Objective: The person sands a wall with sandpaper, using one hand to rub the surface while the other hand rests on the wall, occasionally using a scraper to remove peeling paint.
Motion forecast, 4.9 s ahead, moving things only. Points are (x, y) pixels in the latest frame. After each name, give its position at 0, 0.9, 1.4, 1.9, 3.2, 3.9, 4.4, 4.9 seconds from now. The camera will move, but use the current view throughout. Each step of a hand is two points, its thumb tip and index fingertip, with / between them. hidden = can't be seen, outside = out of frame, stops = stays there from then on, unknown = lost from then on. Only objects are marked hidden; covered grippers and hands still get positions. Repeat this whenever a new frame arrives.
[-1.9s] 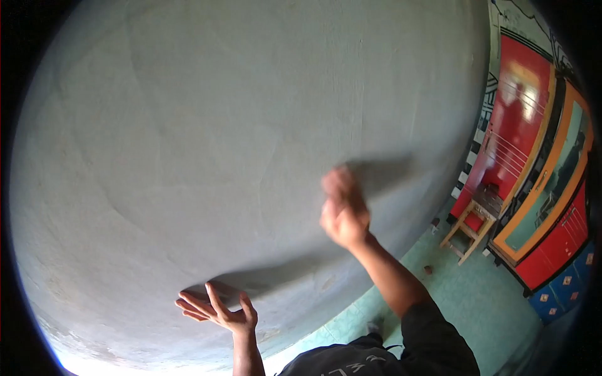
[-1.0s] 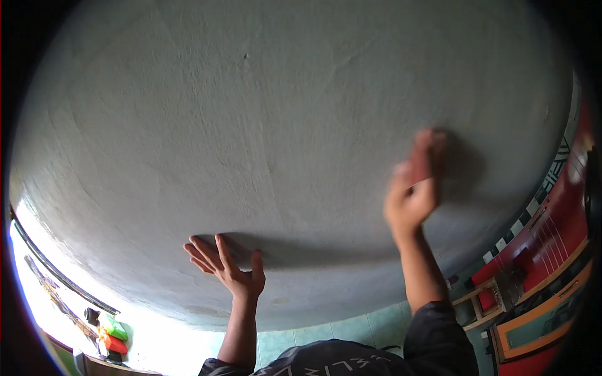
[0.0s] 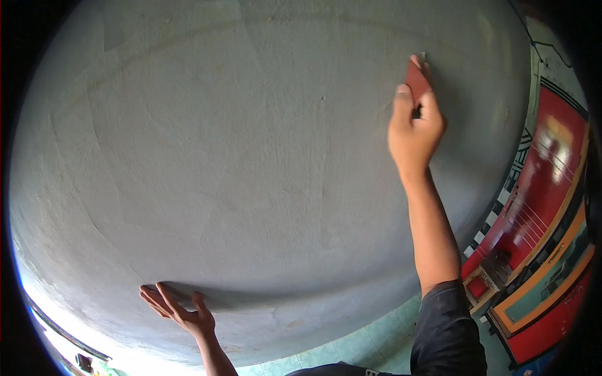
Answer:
folded reddish-brown sandpaper: (418, 81) (247, 121) (355, 84) (314, 213) (438, 191) (454, 176) (406, 173) (403, 169)
left hand: (196, 292)/(157, 284) (188, 291)/(155, 279) (187, 289)/(155, 278) (200, 291)/(164, 274) (356, 248)/(333, 237) (349, 250)/(327, 243) (305, 260)/(275, 249) (312, 264)/(287, 249)
right hand: (389, 98)/(393, 69) (263, 144)/(266, 146) (336, 106)/(335, 98) (306, 231)/(306, 226) (438, 199)/(440, 187) (448, 180)/(451, 170) (397, 185)/(401, 171) (392, 178)/(394, 162)

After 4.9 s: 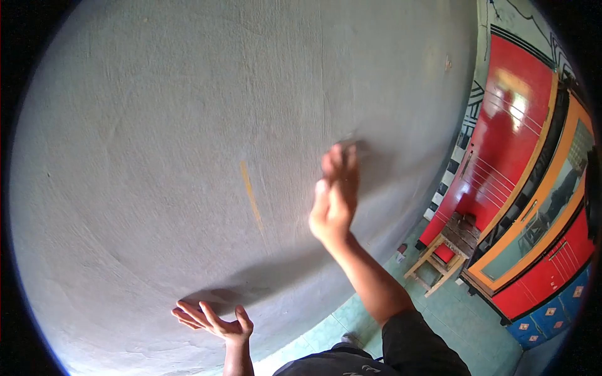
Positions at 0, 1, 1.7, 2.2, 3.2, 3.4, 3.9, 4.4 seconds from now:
folded reddish-brown sandpaper: (339, 165) (395, 139) (421, 78) (388, 97) (355, 15) (210, 68) (206, 40) (246, 115)
left hand: (238, 306)/(198, 302) (307, 248)/(270, 245) (320, 230)/(294, 228) (314, 230)/(292, 219) (147, 216)/(106, 173) (145, 224)/(104, 183) (118, 272)/(78, 252) (137, 279)/(98, 265)
right hand: (322, 181)/(324, 157) (396, 149)/(395, 133) (418, 89)/(416, 74) (390, 111)/(389, 96) (341, 35)/(342, 11) (234, 94)/(195, 84) (212, 68)/(191, 44) (252, 145)/(230, 121)

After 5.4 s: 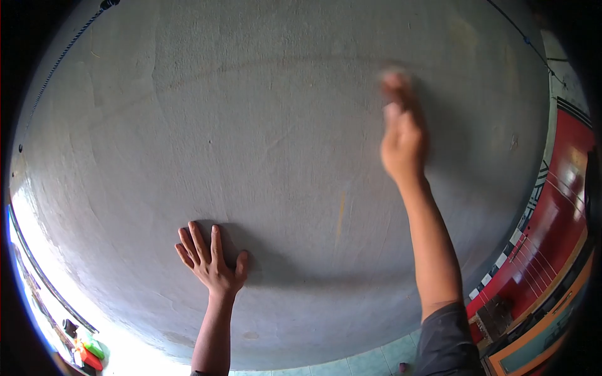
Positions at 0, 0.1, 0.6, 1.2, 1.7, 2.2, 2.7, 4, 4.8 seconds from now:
folded reddish-brown sandpaper: (395, 88) (387, 92) (384, 108) (394, 150) (502, 131) (496, 128) (465, 144) (384, 236) (334, 264)
right hand: (385, 116)/(379, 90) (378, 120)/(371, 90) (387, 131)/(379, 107) (408, 167)/(393, 156) (493, 145)/(498, 130) (495, 141)/(497, 128) (467, 160)/(466, 152) (378, 250)/(374, 235) (322, 274)/(325, 257)

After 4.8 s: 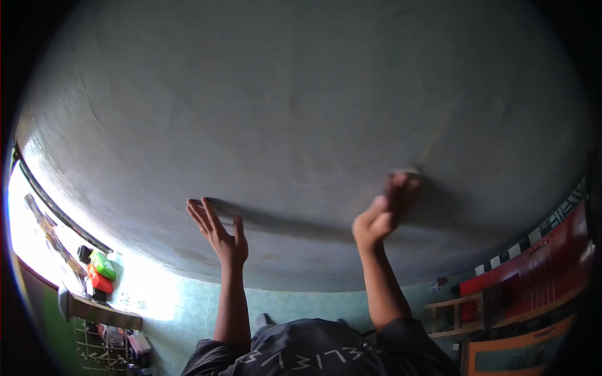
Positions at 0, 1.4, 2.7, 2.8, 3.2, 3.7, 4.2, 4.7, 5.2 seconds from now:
folded reddish-brown sandpaper: (401, 187) (267, 210) (277, 221) (269, 220) (205, 211) (151, 208) (154, 205) (116, 203) (87, 189)
left hand: (236, 214)/(202, 198) (183, 224)/(156, 207) (200, 237)/(174, 216) (192, 233)/(166, 215) (148, 221)/(129, 207) (117, 219)/(105, 207) (104, 214)/(94, 206) (86, 204)/(78, 197) (90, 207)/(81, 198)
right hand: (382, 197)/(392, 175) (258, 220)/(268, 203) (266, 217)/(269, 221) (260, 215)/(263, 219) (199, 208)/(200, 212) (151, 205)/(152, 206) (152, 201)/(155, 203) (115, 201)/(118, 199) (84, 191)/(86, 197)

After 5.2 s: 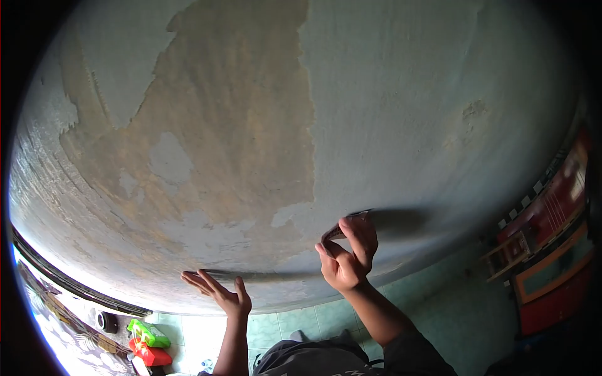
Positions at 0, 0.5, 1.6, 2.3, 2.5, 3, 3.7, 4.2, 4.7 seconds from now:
folded reddish-brown sandpaper: (342, 231) (389, 186) (297, 187) (45, 117) (71, 187) (39, 148) (54, 177) (62, 92) (293, 54)
right hand: (320, 242)/(337, 252) (366, 191)/(372, 204) (283, 207)/(268, 207) (62, 149)/(51, 165) (81, 199)/(74, 210) (55, 175)/(44, 183) (68, 198)/(59, 209) (77, 125)/(69, 134) (323, 118)/(296, 108)

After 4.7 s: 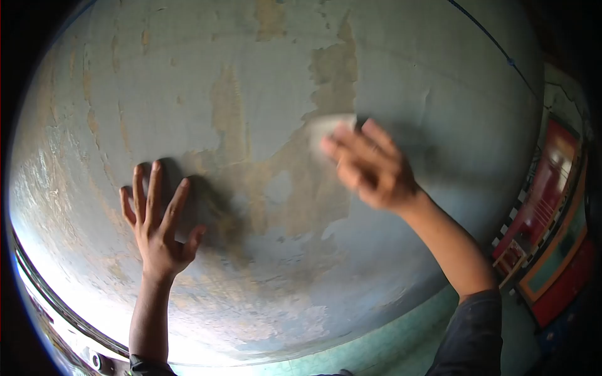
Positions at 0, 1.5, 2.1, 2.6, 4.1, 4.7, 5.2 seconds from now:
folded reddish-brown sandpaper: (334, 135) (436, 86) (432, 212) (470, 208) (499, 184) (503, 165) (518, 151)
left hand: (203, 219)/(184, 178) (322, 162)/(338, 115) (357, 269)/(338, 244) (381, 252)/(356, 230) (446, 213)/(441, 202) (481, 206)/(477, 192) (484, 203)/(481, 191)
right hand: (347, 164)/(337, 160) (432, 106)/(431, 87) (425, 224)/(429, 211) (465, 213)/(465, 208) (496, 189)/(497, 182) (503, 176)/(505, 167) (511, 158)/(514, 150)

